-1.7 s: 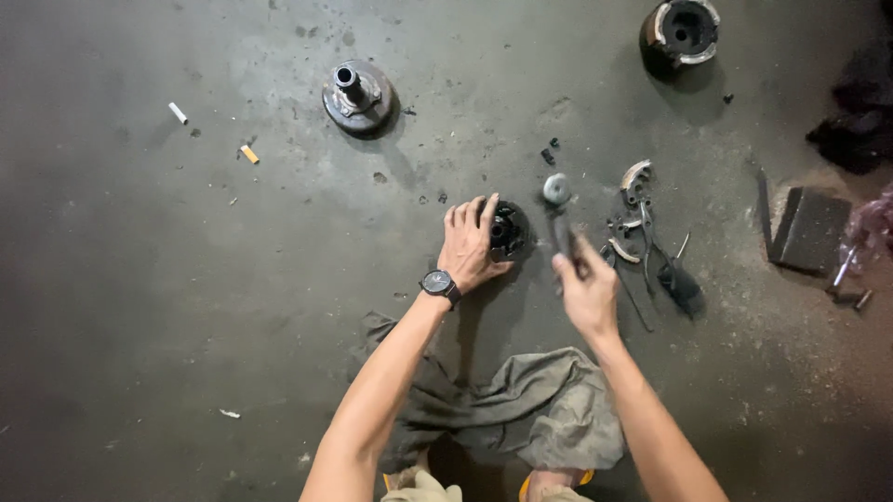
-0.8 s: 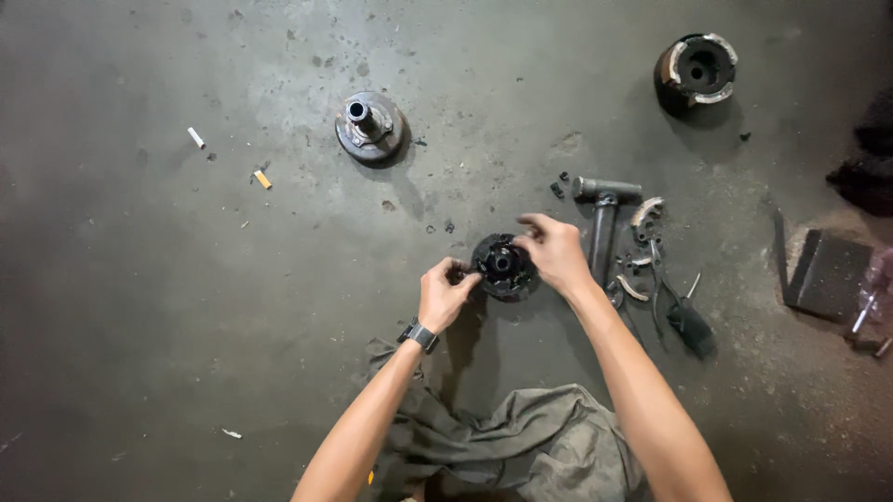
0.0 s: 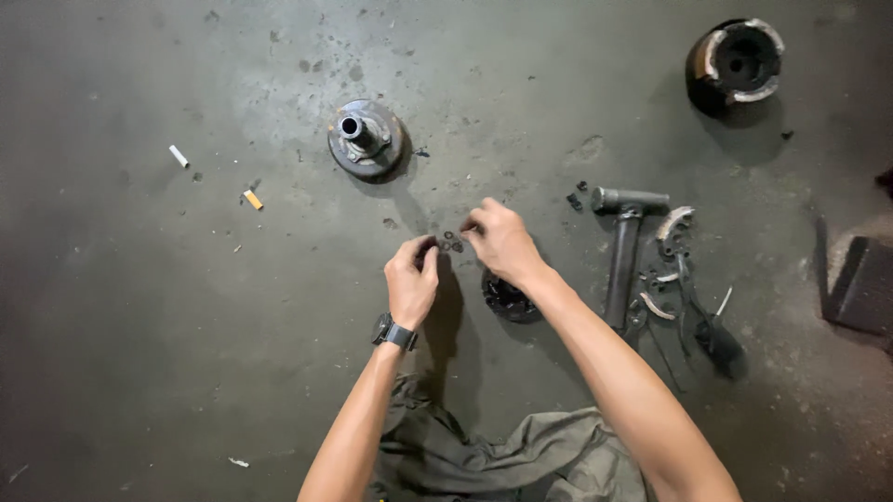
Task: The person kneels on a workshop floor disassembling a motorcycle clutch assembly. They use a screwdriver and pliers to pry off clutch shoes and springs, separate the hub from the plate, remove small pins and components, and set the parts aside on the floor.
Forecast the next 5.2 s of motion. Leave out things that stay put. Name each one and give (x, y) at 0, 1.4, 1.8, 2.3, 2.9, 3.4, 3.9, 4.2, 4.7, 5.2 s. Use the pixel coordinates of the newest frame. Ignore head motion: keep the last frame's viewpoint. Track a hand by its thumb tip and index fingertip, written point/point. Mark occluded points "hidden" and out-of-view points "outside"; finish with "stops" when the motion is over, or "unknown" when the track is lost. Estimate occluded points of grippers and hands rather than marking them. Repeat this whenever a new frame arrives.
metal hammer: (625, 248) (549, 321) (547, 312) (619, 303) (768, 264) stops
black clutch hub plate: (512, 294) (525, 289) (536, 289) (540, 308) (537, 304) (531, 301) (529, 294) (529, 292) (515, 290) (516, 284)
black clutch retaining ring: (512, 294) (525, 281) (538, 279) (507, 201) stops
left hand: (429, 246)/(426, 237) (535, 322)/(504, 251) (543, 326)/(513, 251) (545, 264)/(487, 197) (523, 305)/(517, 282) (523, 311)/(526, 292) (523, 311)/(523, 297) (521, 306)/(525, 284) (514, 307)/(515, 292) (505, 301)/(512, 277)
right hand: (466, 233)/(465, 229) (550, 343)/(562, 304) (545, 341)/(554, 301) (596, 330)/(618, 293) (651, 273)/(656, 266) (533, 337)/(535, 326) (537, 333)/(535, 320) (528, 330)/(535, 317) (523, 326)/(527, 318) (524, 309)/(532, 306)

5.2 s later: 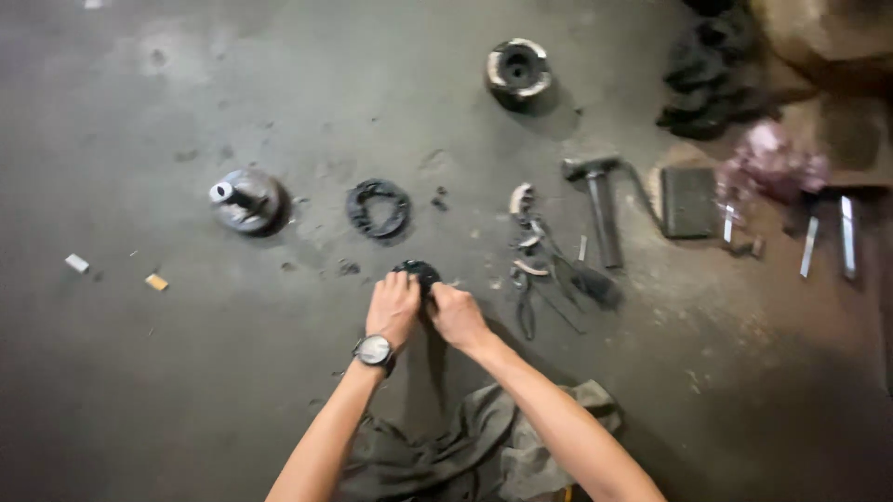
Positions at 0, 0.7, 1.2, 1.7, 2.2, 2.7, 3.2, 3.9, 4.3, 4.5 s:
curved clutch shoe: (530, 266) (529, 266) (493, 279) (449, 301) (442, 303) (430, 302) (434, 306) (450, 309) stops
dark metal pliers: (525, 300) (525, 300) (528, 301) (532, 302) (497, 292) (571, 255) (462, 290) (470, 284) (461, 292) (461, 289)
left hand: (411, 300)/(412, 278) (413, 299)/(414, 279) (417, 297)/(414, 280) (443, 287)/(451, 292) (435, 295)/(438, 283) (422, 293)/(428, 280) (430, 295)/(439, 281) (446, 298)/(453, 284) stops
right hand: (430, 302)/(436, 297) (519, 271)/(532, 249) (482, 287)/(491, 267) (519, 273)/(531, 264) (516, 290)/(510, 292) (584, 274)/(581, 262) (469, 298)/(476, 303) (484, 278)/(490, 290) (476, 291)/(483, 295) (483, 288)/(481, 289)

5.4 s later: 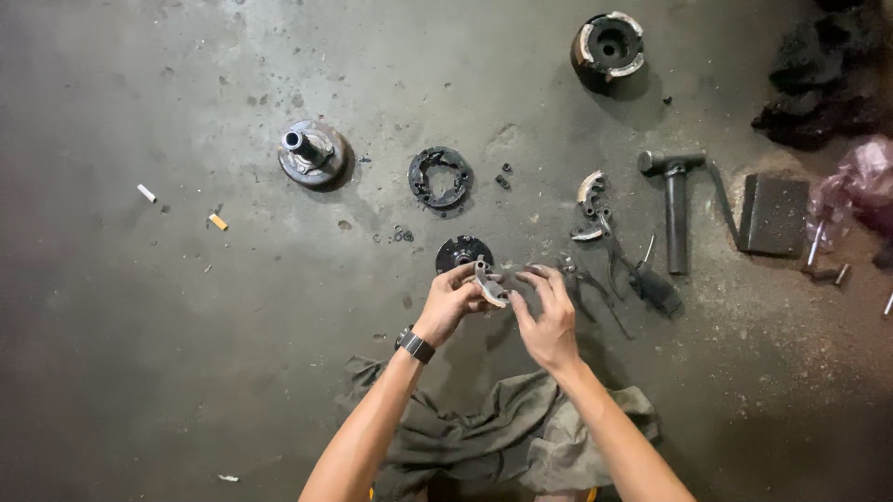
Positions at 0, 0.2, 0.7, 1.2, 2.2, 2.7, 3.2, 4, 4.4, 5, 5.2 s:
curved clutch shoe: (587, 234) (587, 234) (587, 234) (587, 234) (587, 234) (583, 232) (499, 290) (477, 277) (488, 275) (494, 277) (498, 279)
left hand: (477, 282)/(488, 266) (480, 284)/(491, 265) (467, 270)/(461, 261) (465, 266)/(461, 261) (455, 267)/(461, 251) (461, 265)/(455, 255) (455, 267)/(454, 261) (460, 268)/(456, 258) stops
right hand: (513, 294)/(522, 274) (496, 301)/(507, 269) (492, 302)/(497, 269) (482, 302)/(489, 268) (513, 304)/(525, 285) (578, 237)/(577, 225) (509, 309)/(521, 289) (477, 289)/(485, 258) (498, 291)/(502, 261) (542, 239)/(558, 229) (588, 183)/(615, 186)

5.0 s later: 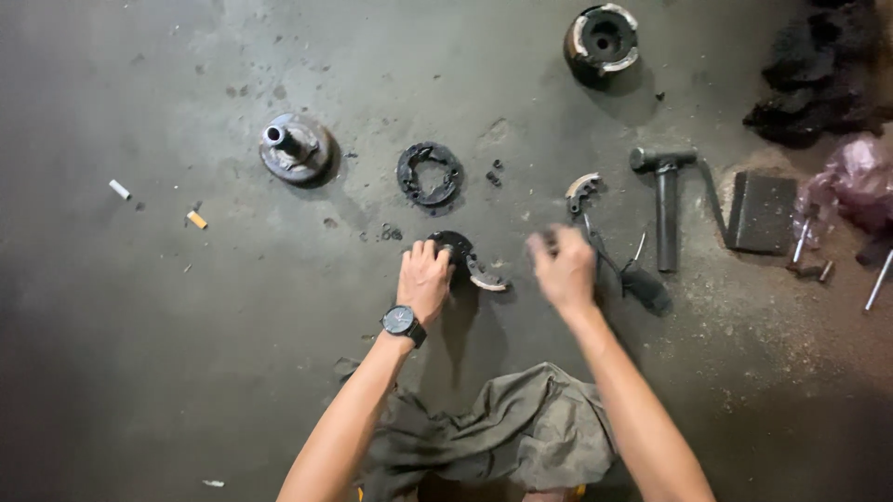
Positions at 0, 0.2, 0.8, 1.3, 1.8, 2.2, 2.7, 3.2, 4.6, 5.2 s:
curved clutch shoe: hidden hidden (393, 268) (399, 262) (398, 257) (398, 258) (395, 275) (392, 277) hidden (451, 281)
curved clutch shoe: (486, 278) (488, 280) (468, 309) (458, 321) (454, 319) (453, 319) (466, 311) (476, 302) (478, 264) (482, 255)
curved clutch shoe: (582, 188) (590, 187) (509, 246) (475, 267) (481, 263) (484, 236) (449, 246) (441, 244) stops
left hand: (451, 268)/(445, 258) (455, 270)/(448, 260) (446, 281)/(450, 269) (455, 280)/(452, 264) (453, 281)/(451, 262) (452, 283)/(449, 265) (455, 279)/(443, 262) (452, 273)/(444, 265) (439, 270)/(419, 241) (443, 302)/(436, 281)
right hand: (533, 238)/(549, 228) (580, 181)/(606, 185) (504, 256)/(509, 230) (474, 276)/(468, 246) (494, 279)/(489, 249) (517, 230)/(523, 217) (477, 284)/(484, 269) (443, 246)/(445, 230) (495, 266)/(499, 245) (490, 266)/(489, 249)

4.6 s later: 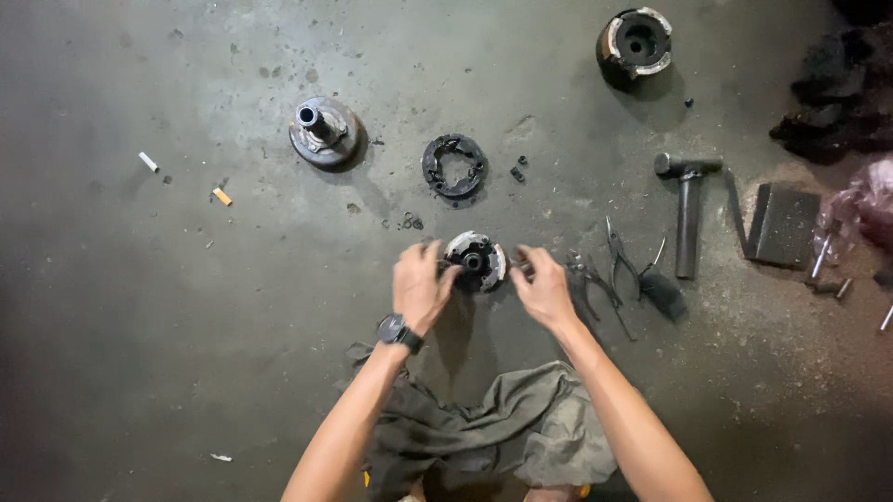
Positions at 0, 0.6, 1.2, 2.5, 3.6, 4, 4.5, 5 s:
black clutch hub plate: (473, 262) (478, 261) (482, 265) (477, 266) (426, 291) (429, 294) (456, 296) (466, 264)
left hand: (457, 272)/(438, 242) (458, 305)/(452, 282) (487, 299)/(452, 242) (481, 311)/(475, 229) (367, 280)/(410, 244) (368, 280)/(421, 244) (414, 303)/(448, 246) (470, 297)/(490, 243)
right hand: (513, 270)/(518, 249) (508, 271)/(508, 253) (514, 262)/(510, 244) (550, 280)/(549, 263) (527, 285)/(520, 272) (525, 287)/(519, 275) (521, 293)/(516, 280) (519, 294)/(515, 280)

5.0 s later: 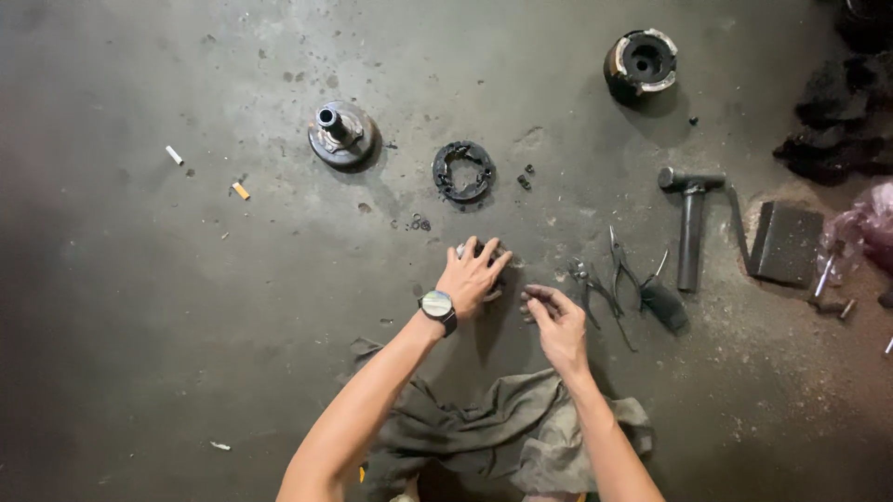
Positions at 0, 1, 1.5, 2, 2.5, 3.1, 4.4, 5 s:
steel clutch drum with shaft: (342, 134) (342, 134) (342, 134) (356, 136) (377, 234) (383, 249) (362, 173) (358, 163)
left hand: (484, 303)/(506, 251) (482, 302)/(460, 243) (361, 152)/(310, 138) (344, 128)/(329, 144) (339, 227)/(357, 211) (335, 241)/(362, 223) (363, 163)/(346, 169) (402, 206)/(386, 175)
right hand: (532, 302)/(528, 288) (528, 303)/(524, 293) (519, 323)/(515, 311) (499, 345)/(495, 334) (491, 340)/(486, 329) (493, 342)/(489, 329) (482, 360)/(478, 349) (531, 315)/(528, 302)

